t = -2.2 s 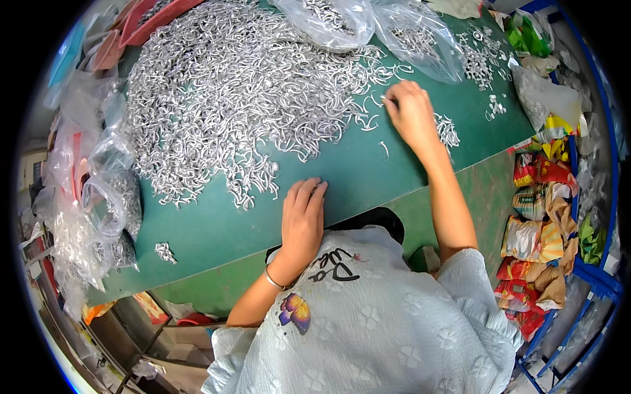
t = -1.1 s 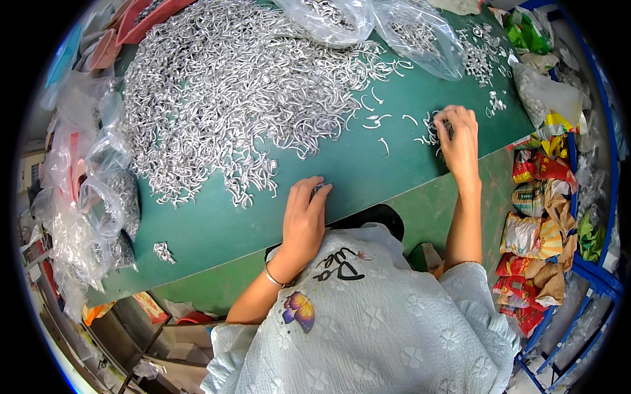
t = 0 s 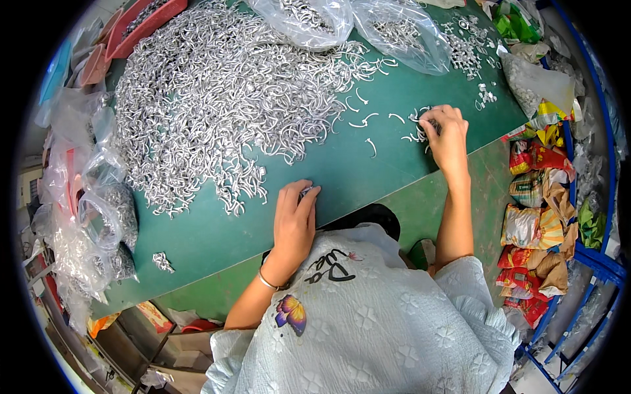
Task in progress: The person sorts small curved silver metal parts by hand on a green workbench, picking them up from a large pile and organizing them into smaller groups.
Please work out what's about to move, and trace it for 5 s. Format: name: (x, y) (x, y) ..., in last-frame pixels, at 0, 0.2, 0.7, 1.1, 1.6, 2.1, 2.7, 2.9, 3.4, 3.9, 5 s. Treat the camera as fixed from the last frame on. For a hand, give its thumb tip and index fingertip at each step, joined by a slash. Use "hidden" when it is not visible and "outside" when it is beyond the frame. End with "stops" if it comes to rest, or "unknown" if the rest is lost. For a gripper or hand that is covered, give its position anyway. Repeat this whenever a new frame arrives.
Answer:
bunch of small silver metal parts: (306, 191) (306, 191) (309, 188) (319, 187) (309, 193) (299, 199) (306, 195) (308, 194) (314, 191) (312, 193) (302, 203)
right hand: (422, 124)/(425, 120) (431, 120)/(432, 118) (338, 172)/(340, 167) (372, 145)/(372, 136) (350, 137)/(354, 117) (345, 136)/(351, 133) (344, 132)/(350, 131) (330, 168)/(333, 166) (353, 121)/(355, 115) (361, 126)/(368, 122) (324, 184)/(323, 180)

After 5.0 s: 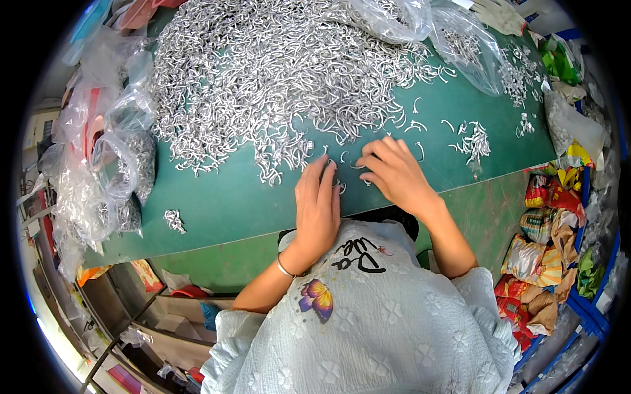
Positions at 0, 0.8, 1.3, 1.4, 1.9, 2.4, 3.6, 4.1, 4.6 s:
tangled clump of curved silver parts: hidden hidden hidden hidden (364, 108) (360, 107) (404, 96) (409, 103) (413, 110)
curved silver metal part: hidden (396, 158) (358, 181) (358, 182) hidden hidden hidden hidden hidden
left hand: (335, 189)/(338, 167) (358, 197)/(360, 186) (350, 190)/(353, 170) (347, 189)/(353, 169) (352, 194)/(359, 181) (348, 194)/(354, 185) stops
right hand: (365, 172)/(365, 168) (408, 145)/(411, 134) (369, 175)/(369, 171) (378, 173)/(381, 168) (416, 119)/(423, 108) (360, 141)/(359, 112) (412, 86)/(411, 77) (395, 105)/(399, 96) (400, 143)/(401, 137)

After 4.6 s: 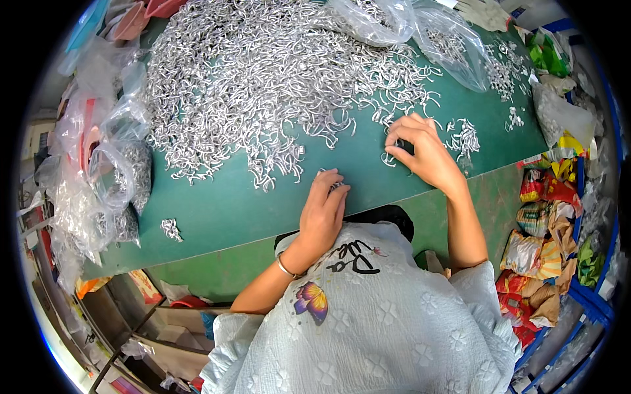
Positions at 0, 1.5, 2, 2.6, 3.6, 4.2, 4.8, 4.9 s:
left hand: (342, 197)/(345, 187) (339, 196)/(345, 185) (358, 181)/(364, 163) (365, 157)/(366, 151) (360, 171)/(368, 159) (357, 166)/(358, 153) (360, 169)/(366, 157) (356, 168)/(358, 155)
right hand: (390, 144)/(390, 138) (426, 124)/(429, 123) (423, 138)/(428, 138) (419, 136)/(426, 135) (416, 139)/(422, 138) (419, 142)/(423, 141) (402, 155)/(404, 150) (408, 151)/(411, 146)

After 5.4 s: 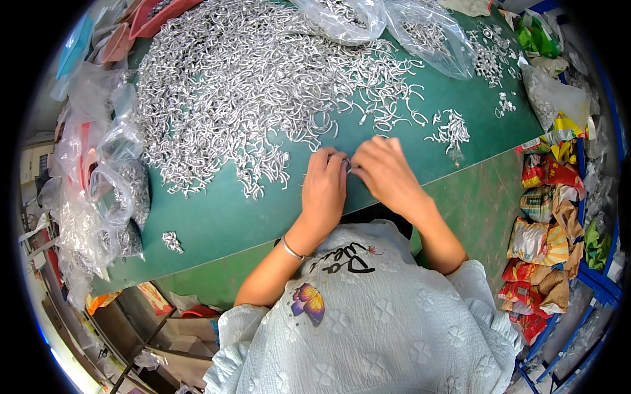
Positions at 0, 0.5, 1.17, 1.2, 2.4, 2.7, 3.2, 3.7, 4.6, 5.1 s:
left hand: (345, 165)/(343, 155) (348, 170)/(346, 156) (348, 172)/(347, 159) (347, 173)/(347, 160) (350, 175)/(357, 164) (350, 177)/(358, 165) (352, 179)/(361, 169) (370, 179)/(372, 156) (362, 183)/(364, 155) (356, 182)/(356, 156)
right hand: (357, 169)/(358, 165) (380, 144)/(383, 140) (391, 140)/(396, 123) (392, 140)/(398, 122) (370, 124)/(368, 101) (395, 104)/(395, 97) (384, 122)/(389, 116) (375, 114)/(379, 106) (368, 112)/(368, 107) (370, 113)/(372, 106)

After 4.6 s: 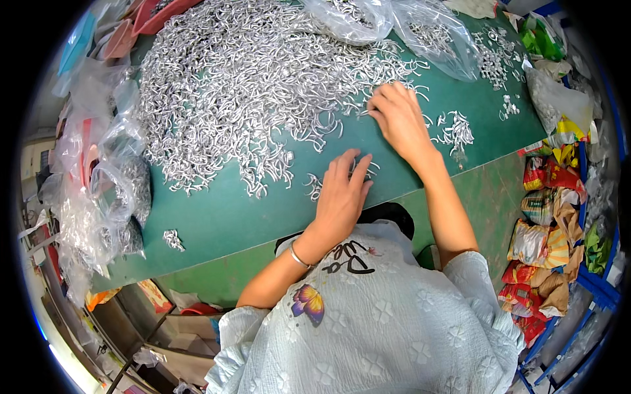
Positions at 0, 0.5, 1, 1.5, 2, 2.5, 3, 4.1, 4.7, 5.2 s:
curved silver metal part: hidden hidden hidden hidden hidden hidden hidden hidden (315, 143) (329, 145)
left hand: (366, 182)/(368, 155) (360, 182)/(360, 156) (358, 184)/(358, 160) (359, 185)/(359, 164) (365, 179)/(367, 151) (352, 175)/(353, 157) (329, 149)/(327, 131) (334, 159)/(334, 155) (310, 152)/(308, 144) (322, 151)/(321, 143)
right hand: (372, 111)/(373, 107) (375, 113)/(377, 106) (364, 105)/(367, 94) (365, 104)/(367, 98) (365, 113)/(371, 107) (347, 124)/(352, 116) (357, 131)/(362, 123) (363, 134)/(363, 125) (386, 108)/(386, 103) (378, 120)/(380, 114)

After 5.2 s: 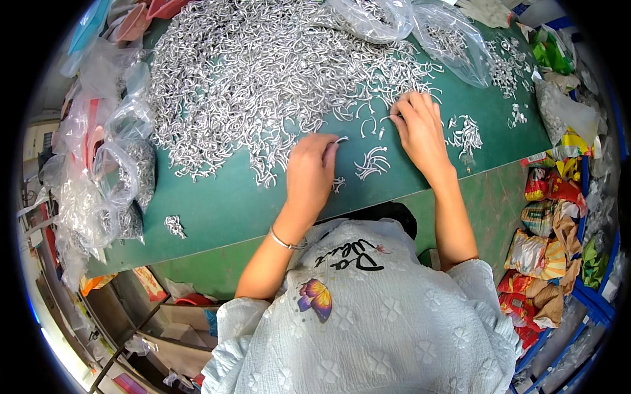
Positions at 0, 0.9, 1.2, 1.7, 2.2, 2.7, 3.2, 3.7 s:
left hand: (333, 145)/(333, 137) (325, 141)/(326, 135) (337, 143)/(337, 137) (336, 133)/(339, 114) (366, 147)/(365, 138) (334, 139)/(341, 126) (343, 140)/(346, 131) (375, 160)/(378, 151)
right hand: (390, 119)/(393, 113) (389, 148)/(395, 142) (381, 137)/(388, 134) (397, 116)/(398, 109) (419, 121)/(424, 114) (365, 134)/(358, 118) (415, 110)/(422, 108) (413, 119)/(415, 114)

